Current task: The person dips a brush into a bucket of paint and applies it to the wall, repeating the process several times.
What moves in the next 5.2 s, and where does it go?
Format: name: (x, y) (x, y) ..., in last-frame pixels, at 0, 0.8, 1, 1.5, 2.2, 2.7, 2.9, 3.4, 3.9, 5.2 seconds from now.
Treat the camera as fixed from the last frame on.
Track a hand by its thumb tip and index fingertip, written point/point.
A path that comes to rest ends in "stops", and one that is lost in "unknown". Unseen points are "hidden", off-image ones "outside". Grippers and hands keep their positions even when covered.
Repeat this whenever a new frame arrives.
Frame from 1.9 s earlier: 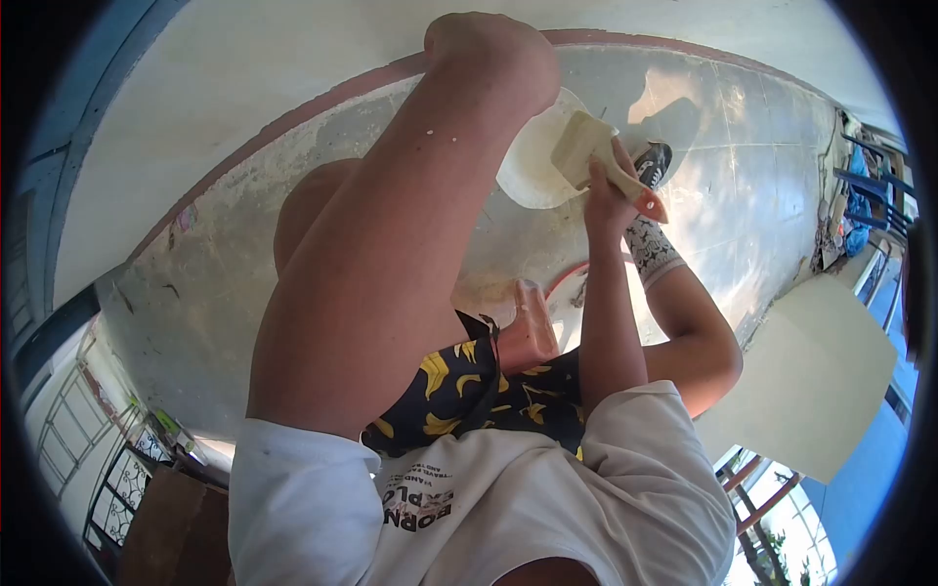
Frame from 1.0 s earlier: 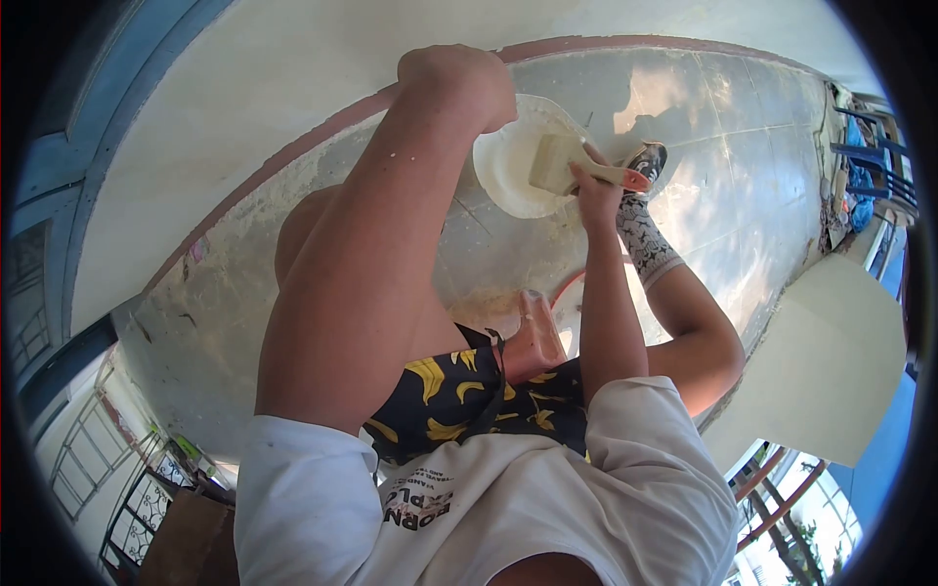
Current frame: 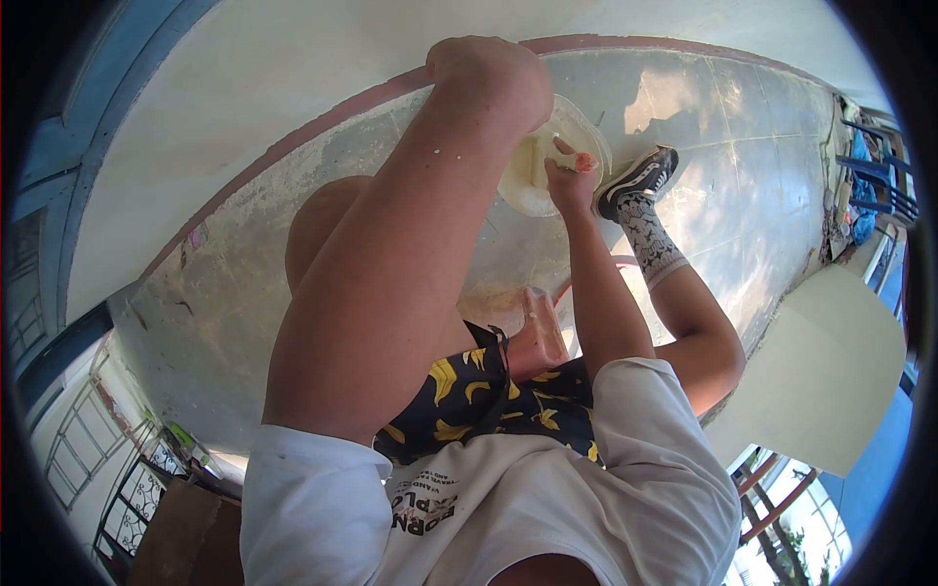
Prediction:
wide paintbrush with orange-tipped handle: (551, 158) (572, 180) (571, 185) (597, 184) outside outside outside outside outside outside
left hand: (531, 112)/(495, 94) (519, 117)/(485, 78) (528, 121)/(489, 66) (523, 122)/(489, 67) (535, 144)/(506, 80) (519, 142)/(498, 79) (526, 146)/(506, 83) (516, 142)/(500, 80) (503, 145)/(494, 86) (505, 142)/(495, 84)
right hand: (549, 159)/(557, 138) (561, 186)/(573, 166) (567, 186)/(581, 168) (602, 183)/(613, 171) (687, 7)/(692, 14) (682, 8)/(686, 15) outside/(661, 4) outside/(671, 5) outside/(681, 1) outside/(676, 4)

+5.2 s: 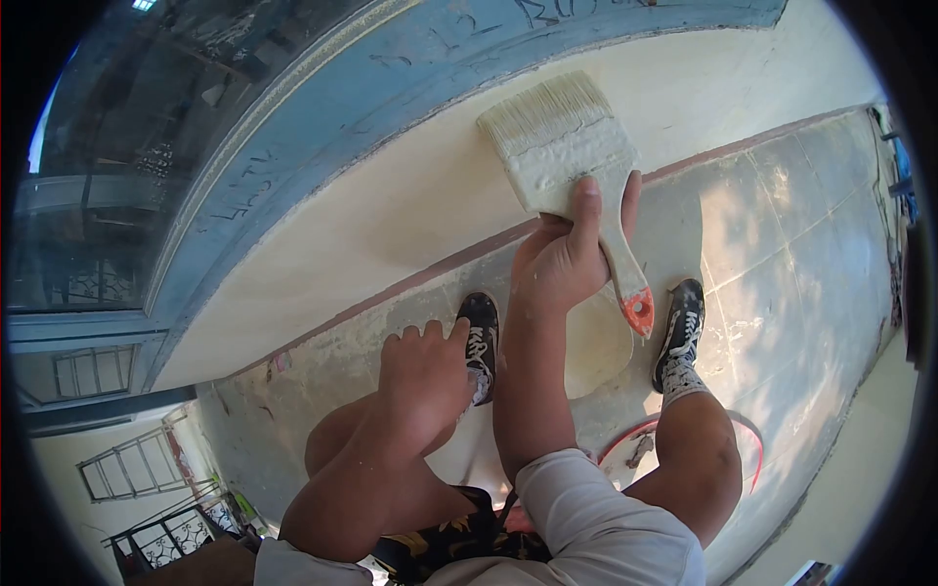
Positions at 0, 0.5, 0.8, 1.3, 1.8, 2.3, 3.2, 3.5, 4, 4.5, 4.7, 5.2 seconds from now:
wide paintbrush with orange-tipped handle: (575, 176) (605, 180) (631, 149) (623, 155) (653, 176) (600, 187) (566, 188) (567, 194) (616, 211) (661, 163) (695, 146) (683, 139)
right hand: (594, 184)/(630, 171) (624, 190)/(649, 178) (658, 160)/(682, 153) (646, 161)/(671, 152) (671, 183)/(688, 173) (619, 199)/(646, 185) (585, 202)/(618, 182) (587, 202)/(614, 187) (626, 220)/(648, 210) (681, 165)/(699, 160) (719, 156)/(733, 147) (703, 141)/(720, 139)

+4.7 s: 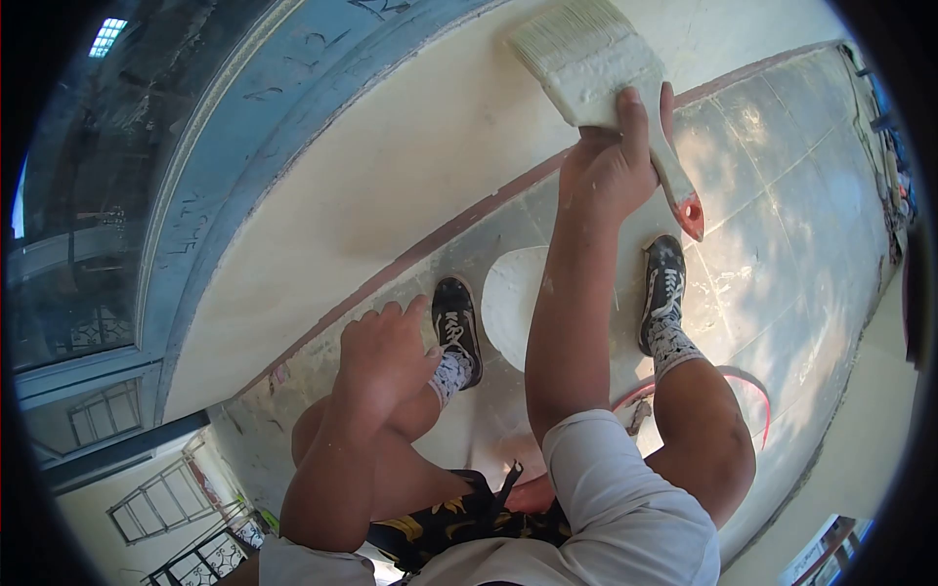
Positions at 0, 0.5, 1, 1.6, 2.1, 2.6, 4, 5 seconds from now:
wide paintbrush with orange-tipped handle: (611, 91) (597, 86) (615, 70) (605, 75) (616, 88) (605, 68) (609, 95) (636, 112)
left hand: (433, 349)/(419, 300) (430, 351)/(414, 301) (433, 349)/(418, 298) (433, 350)/(418, 297) (437, 350)/(423, 296) (437, 349)/(422, 296) (446, 347)/(431, 294) (455, 347)/(442, 297)
right hand: (634, 94)/(660, 85) (615, 83)/(645, 79) (634, 68)/(663, 66) (625, 71)/(655, 70) (635, 89)/(660, 86) (628, 66)/(657, 65) (622, 100)/(650, 94) (638, 114)/(666, 105)

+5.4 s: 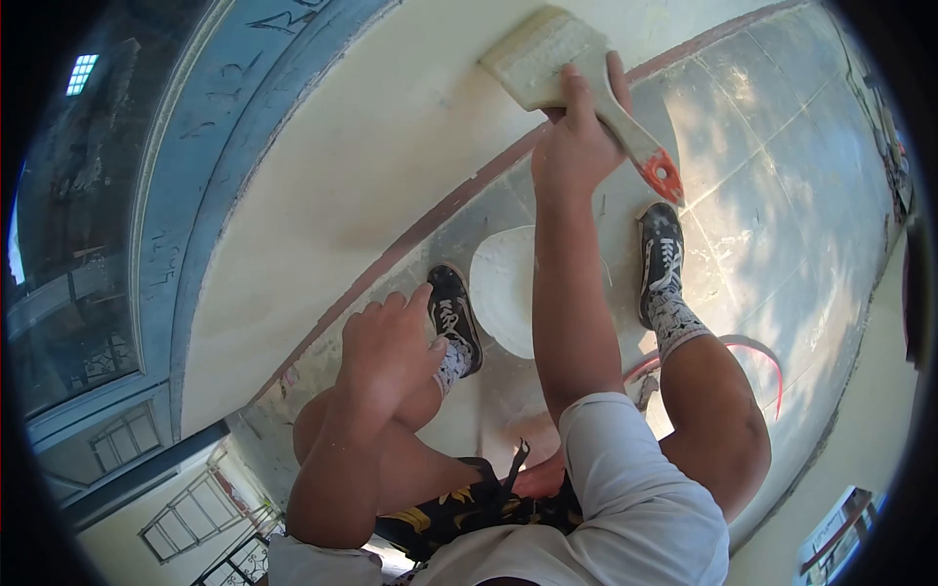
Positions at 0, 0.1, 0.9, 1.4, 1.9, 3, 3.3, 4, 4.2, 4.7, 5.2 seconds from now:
wide paintbrush with orange-tipped handle: (569, 78) (578, 77) (593, 136) (563, 124) (547, 84) (610, 134) (565, 132) (581, 138) (566, 113) (583, 132) (543, 116)
right hand: (573, 75)/(611, 62) (594, 78)/(630, 65) (592, 134)/(618, 124) (568, 112)/(596, 100) (539, 80)/(579, 62) (610, 128)/(637, 114) (565, 124)/(593, 111) (574, 130)/(602, 117) (568, 115)/(596, 99) (584, 118)/(607, 108) (548, 119)/(575, 104)

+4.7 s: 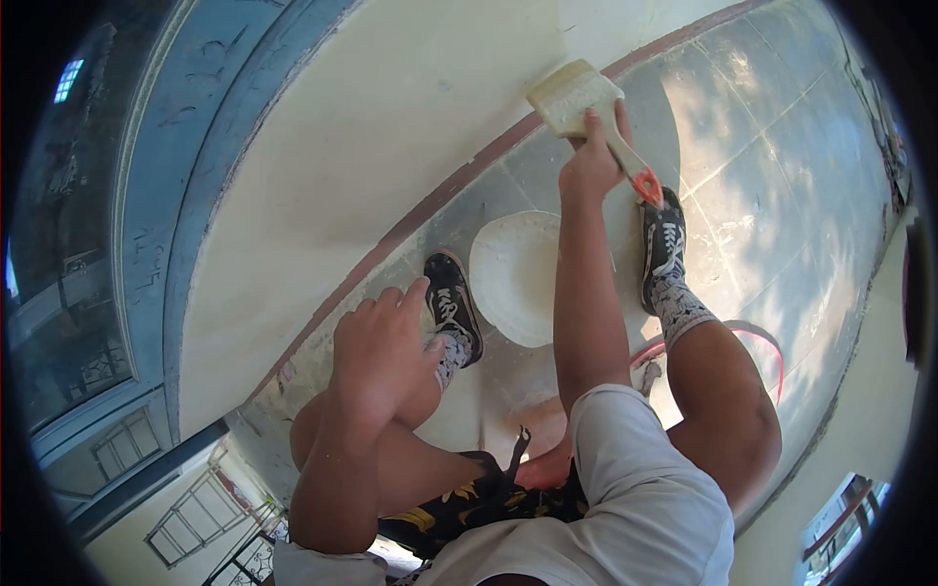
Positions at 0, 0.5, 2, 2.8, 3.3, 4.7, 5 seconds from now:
wide paintbrush with orange-tipped handle: (588, 113) (546, 97) (562, 107) (560, 276) (533, 286) (536, 304) (549, 311)
left hand: (441, 342)/(421, 282) (442, 349)/(426, 292) (440, 348)/(422, 292) (417, 341)/(399, 289) (383, 349)/(382, 329) (387, 343)/(381, 307) (385, 344)/(371, 301)
right hand: (589, 99)/(612, 89) (552, 100)/(579, 85) (563, 103)/(587, 89) (552, 273)/(558, 241) (527, 287)/(529, 262) (526, 308)/(531, 284) (542, 313)/(551, 289)

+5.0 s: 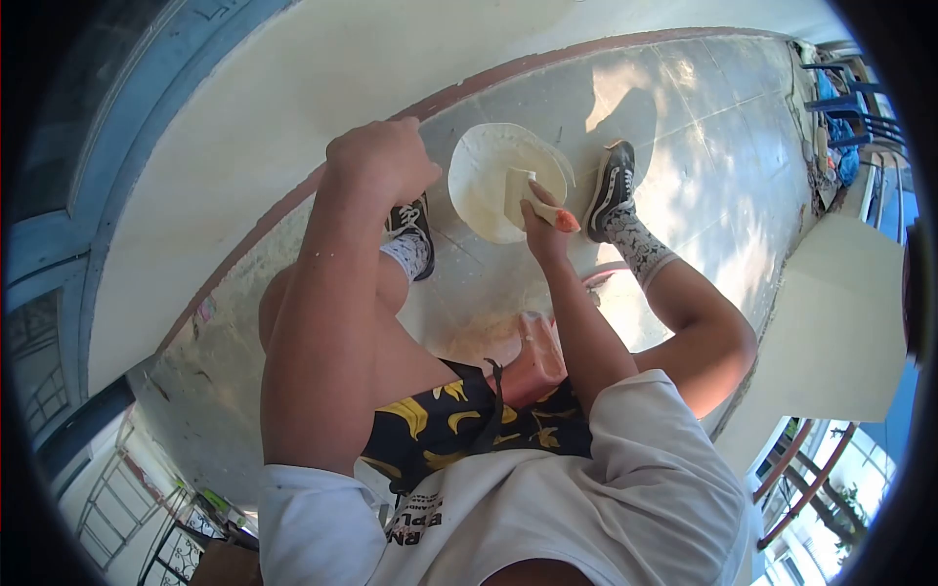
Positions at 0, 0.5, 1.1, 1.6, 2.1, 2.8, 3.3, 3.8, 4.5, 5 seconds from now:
wide paintbrush with orange-tipped handle: (532, 202) (561, 197) (556, 57) (559, 77) (548, 65) (574, 75) (545, 62) (541, 72) (554, 76) (545, 71)
left hand: (420, 167)/(403, 134) (458, 161)/(435, 115) (516, 199)/(511, 141) (531, 202)/(527, 149) (531, 202)/(528, 149) (521, 196)/(517, 144) stops
right hand: (526, 202)/(535, 183) (573, 193)/(573, 175) (562, 50)/(576, 48) (563, 72)/(576, 73) (555, 59)/(569, 59) (579, 72)/(593, 73) (550, 60)/(566, 60) (542, 66)/(560, 65) (558, 72)/(573, 73) (549, 67)/(564, 68)

